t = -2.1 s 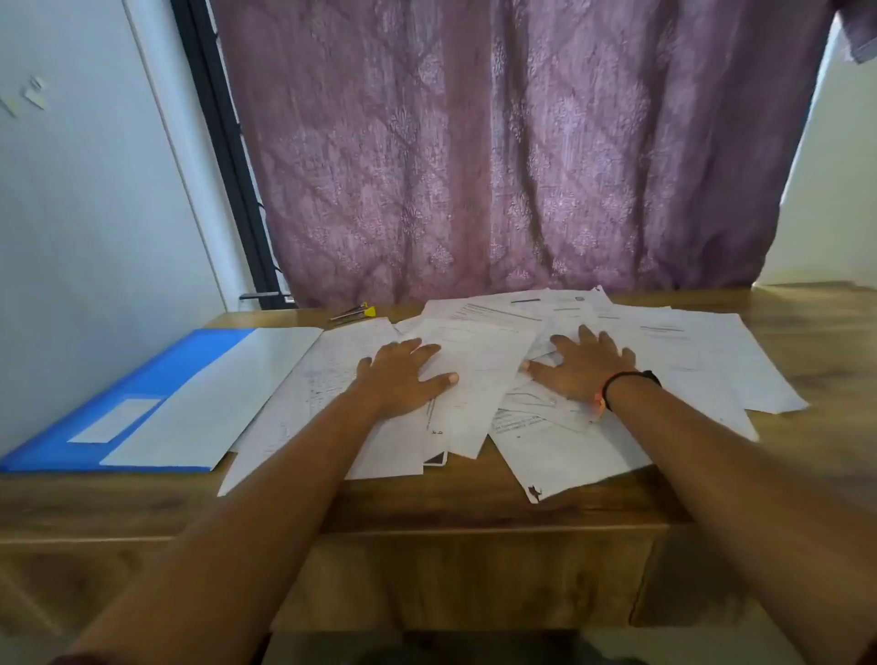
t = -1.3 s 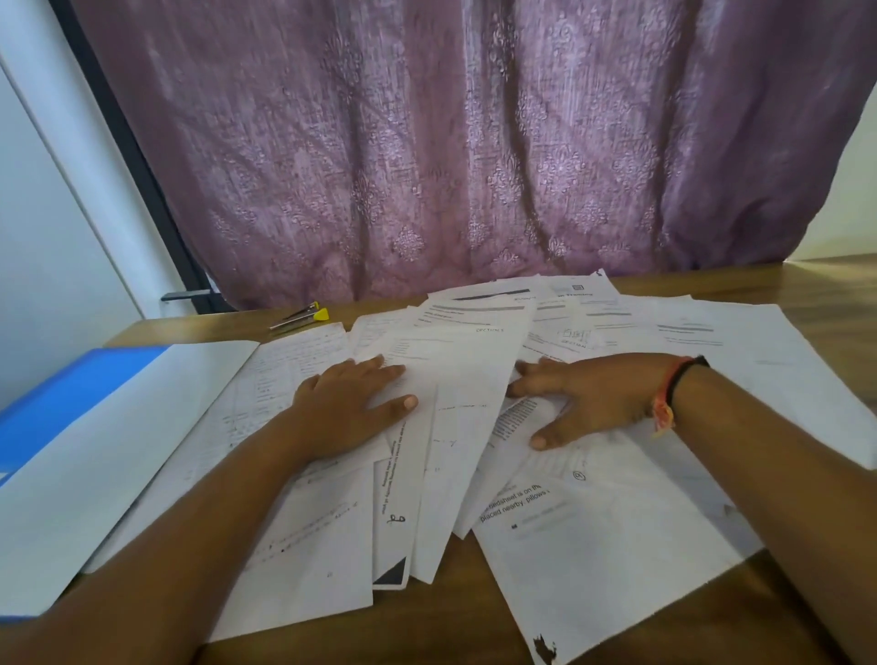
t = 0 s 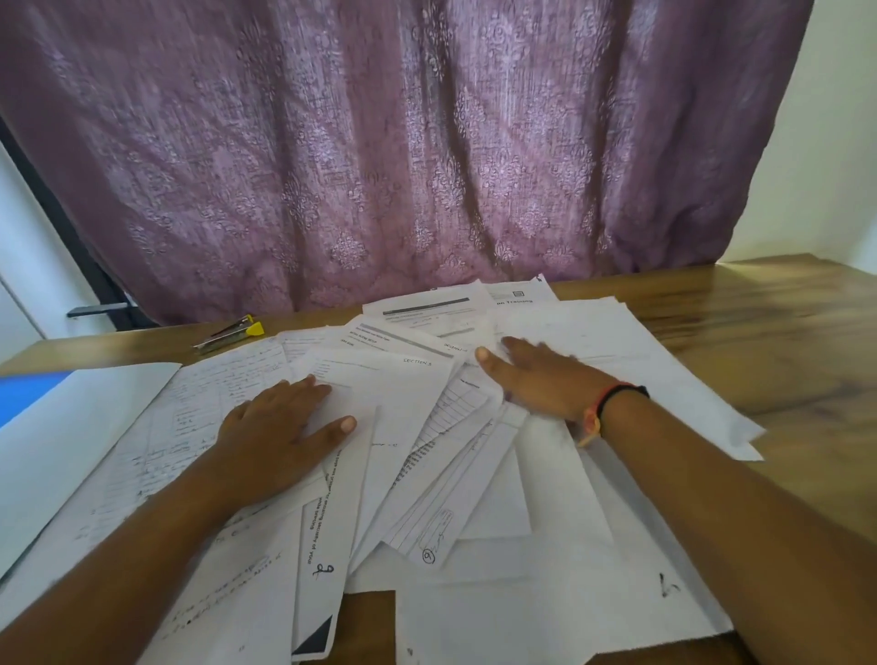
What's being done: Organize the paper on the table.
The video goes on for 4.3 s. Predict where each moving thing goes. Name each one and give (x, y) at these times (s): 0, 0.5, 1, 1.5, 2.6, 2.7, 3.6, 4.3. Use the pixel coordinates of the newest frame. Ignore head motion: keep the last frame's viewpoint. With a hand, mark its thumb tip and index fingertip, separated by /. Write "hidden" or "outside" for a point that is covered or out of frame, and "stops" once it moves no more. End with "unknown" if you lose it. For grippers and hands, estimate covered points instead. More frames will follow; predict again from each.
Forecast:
pile of loose white papers: (438, 480) (427, 480) (424, 477) (425, 480) (415, 483) (414, 483) (409, 474) (406, 480)
white sheet with sparse handwriting: (395, 425) (395, 425) (395, 425) (395, 425) (395, 425) (396, 424) (403, 453) (413, 486)
left hand: (346, 419)/(327, 382) (343, 419)/(325, 380) (347, 415)/(323, 381) (346, 417)/(326, 380) (350, 415)/(322, 379) (365, 412)/(327, 380) (362, 426)/(347, 383) (371, 438)/(357, 384)
right hand: (475, 350)/(498, 343) (460, 328)/(496, 323) (474, 331)/(516, 332) (476, 346)/(511, 347) (473, 371)/(509, 342) (470, 367)/(506, 341) (414, 427)/(428, 374) (414, 465)/(418, 377)

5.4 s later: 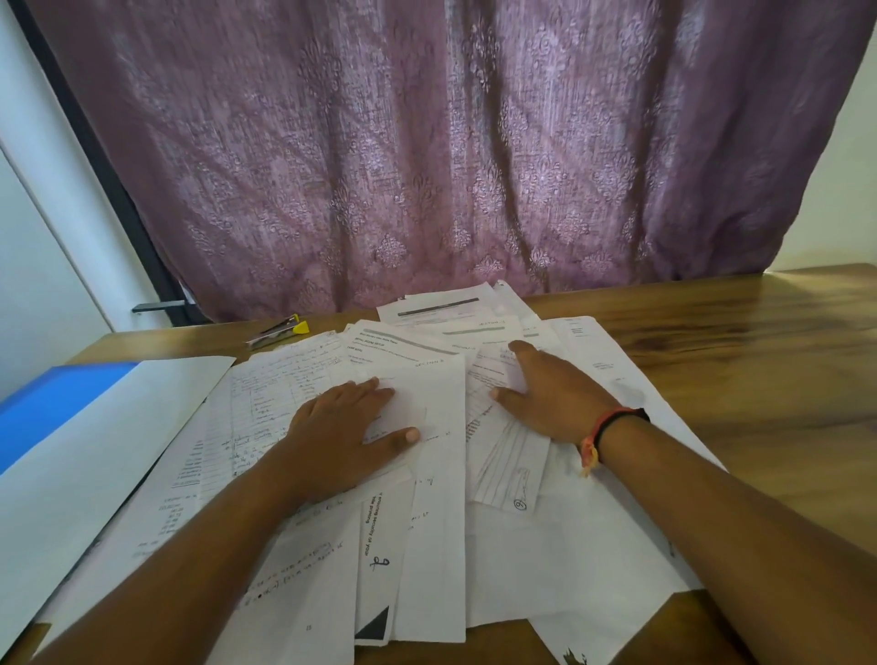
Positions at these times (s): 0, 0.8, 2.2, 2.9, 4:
pile of loose white papers: (445, 480) (442, 483) (420, 518) (420, 518) (447, 524)
sheet with dense printed paragraphs: (482, 391) (493, 383) (428, 207) (350, 403) (350, 418)
white sheet with sparse handwriting: (436, 487) (426, 554) stops
left hand: (414, 431)/(393, 382) (413, 431)/(392, 382) (343, 330)/(327, 313) (295, 378)/(301, 371) (299, 387)/(302, 385)
right hand: (491, 388)/(510, 344) (507, 359)/(524, 340) (535, 169)/(532, 146) (453, 396)/(440, 394) (412, 415)/(428, 339)

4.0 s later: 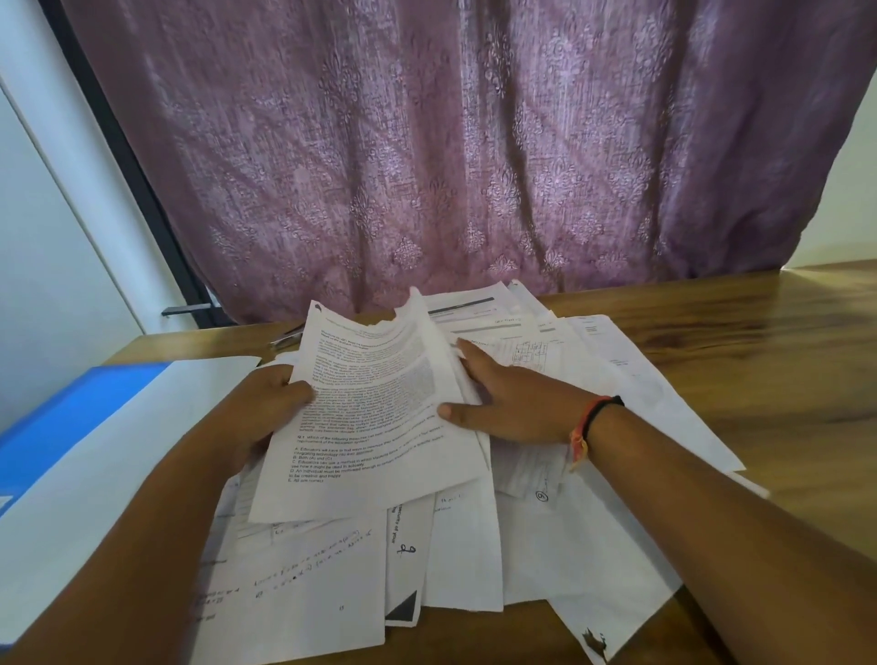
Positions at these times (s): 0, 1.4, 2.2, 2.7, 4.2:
sheet with dense printed paragraphs: (373, 414) (384, 406) (408, 411) (409, 414) (406, 378)
white sheet with printed headings: (507, 337) (499, 341) (527, 337) (528, 341) (541, 301)
left hand: (325, 384)/(327, 383) (321, 374)/(321, 367) (344, 369)/(338, 359) (345, 371)/(334, 359) (344, 355)/(348, 350)
right hand: (434, 410)/(447, 337) (455, 399)/(474, 381) (476, 379)/(497, 355) (476, 388)/(502, 357) (602, 306)/(578, 297)

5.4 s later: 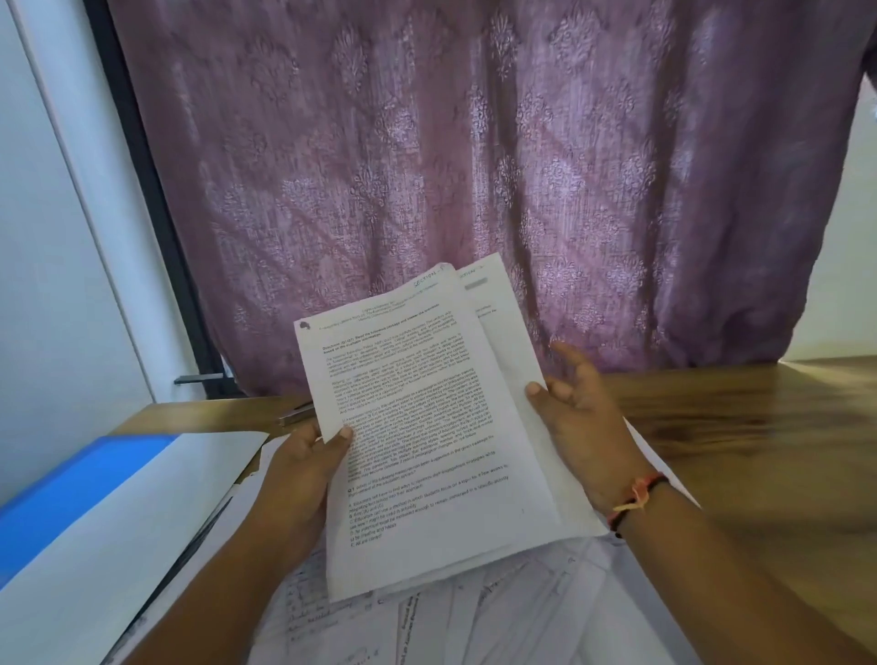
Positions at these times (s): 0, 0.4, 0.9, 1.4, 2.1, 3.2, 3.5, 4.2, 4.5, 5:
pile of loose white papers: (480, 603) (480, 603) (498, 620) (497, 622) (498, 630) (510, 634) (514, 632) (518, 634) (521, 634) (532, 641)
sheet with dense printed paragraphs: (418, 433) (430, 446) (415, 494) (413, 496) (415, 495) (418, 499) (434, 496) stops
white sheet with printed headings: (514, 357) (544, 520) hidden hidden hidden hidden hidden hidden hidden hidden
left hand: (353, 427)/(358, 412) (361, 434)/(368, 429) (356, 451)/(342, 445) (358, 452)/(345, 446) (361, 453)/(347, 448) (364, 453)/(358, 449) (376, 449)/(370, 443) stops
right hand: (528, 385)/(551, 341) (506, 389)/(481, 404) (490, 485)/(514, 478) (484, 494)/(496, 453) (494, 499)/(524, 450) (564, 469)/(606, 471) (553, 460)/(588, 461) (563, 461)/(579, 439) (562, 450)/(586, 453) (523, 487)/(504, 430)

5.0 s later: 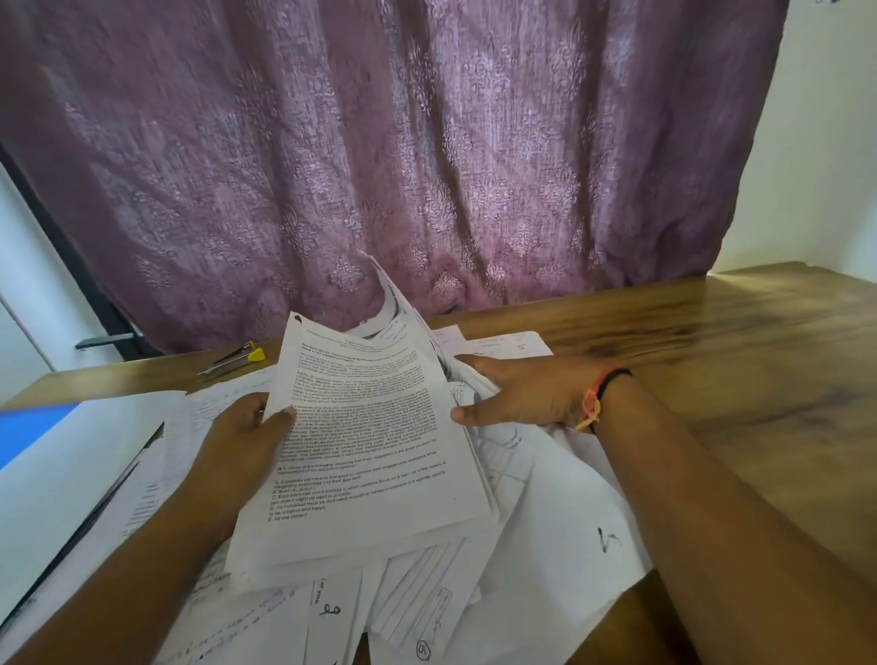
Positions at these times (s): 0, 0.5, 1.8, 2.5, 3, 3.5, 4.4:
pile of loose white papers: (445, 562) (447, 555) (449, 553) (407, 507) (374, 514) (400, 506) (412, 566)
sheet with dense printed paragraphs: (359, 441) (361, 441) (356, 441) (285, 367) (252, 352) (274, 358) (332, 415)
white sheet with sparse handwriting: (369, 596) (369, 596) (369, 596) (369, 596) (389, 480) (389, 654) (484, 468)
left hand: (296, 397)/(292, 393) (294, 396)/(293, 395) (291, 398)/(295, 399) (234, 386)/(243, 403) (214, 391)/(230, 391) (226, 393)/(244, 395) (265, 394)/(276, 379)
right hand: (445, 416)/(430, 361) (464, 423)/(467, 356) (494, 394)/(502, 369) (421, 402)/(450, 389) (406, 421)/(429, 360) (432, 455)/(449, 373) (483, 412)/(471, 390)

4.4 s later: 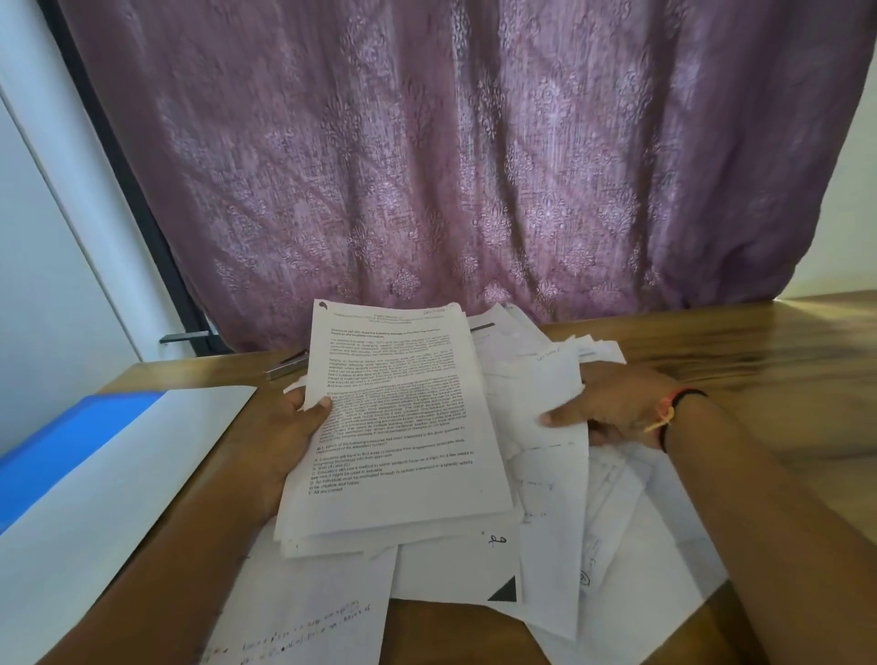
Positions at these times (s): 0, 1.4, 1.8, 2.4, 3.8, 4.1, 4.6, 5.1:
pile of loose white papers: (486, 548) (486, 548) (486, 548) (486, 548) (485, 531) (475, 517) (471, 526) (478, 537)
sheet with dense printed paragraphs: (392, 418) (425, 408) (409, 313) (405, 352) (392, 412) (339, 373) (374, 418) (401, 425)
left hand: (333, 394)/(343, 381) (352, 379)/(371, 368) (325, 342)/(341, 323) (358, 374)/(367, 351) (344, 402)/(347, 386) (301, 395)/(301, 385) (330, 419)/(332, 406) (354, 417)/(358, 402)
right hand: (541, 426)/(528, 404) (497, 309)/(463, 322) (482, 329)/(474, 304) (473, 369)/(466, 344) (497, 420)/(513, 401) (489, 442)/(507, 440) (492, 425)/(503, 400) (510, 414)/(524, 382)

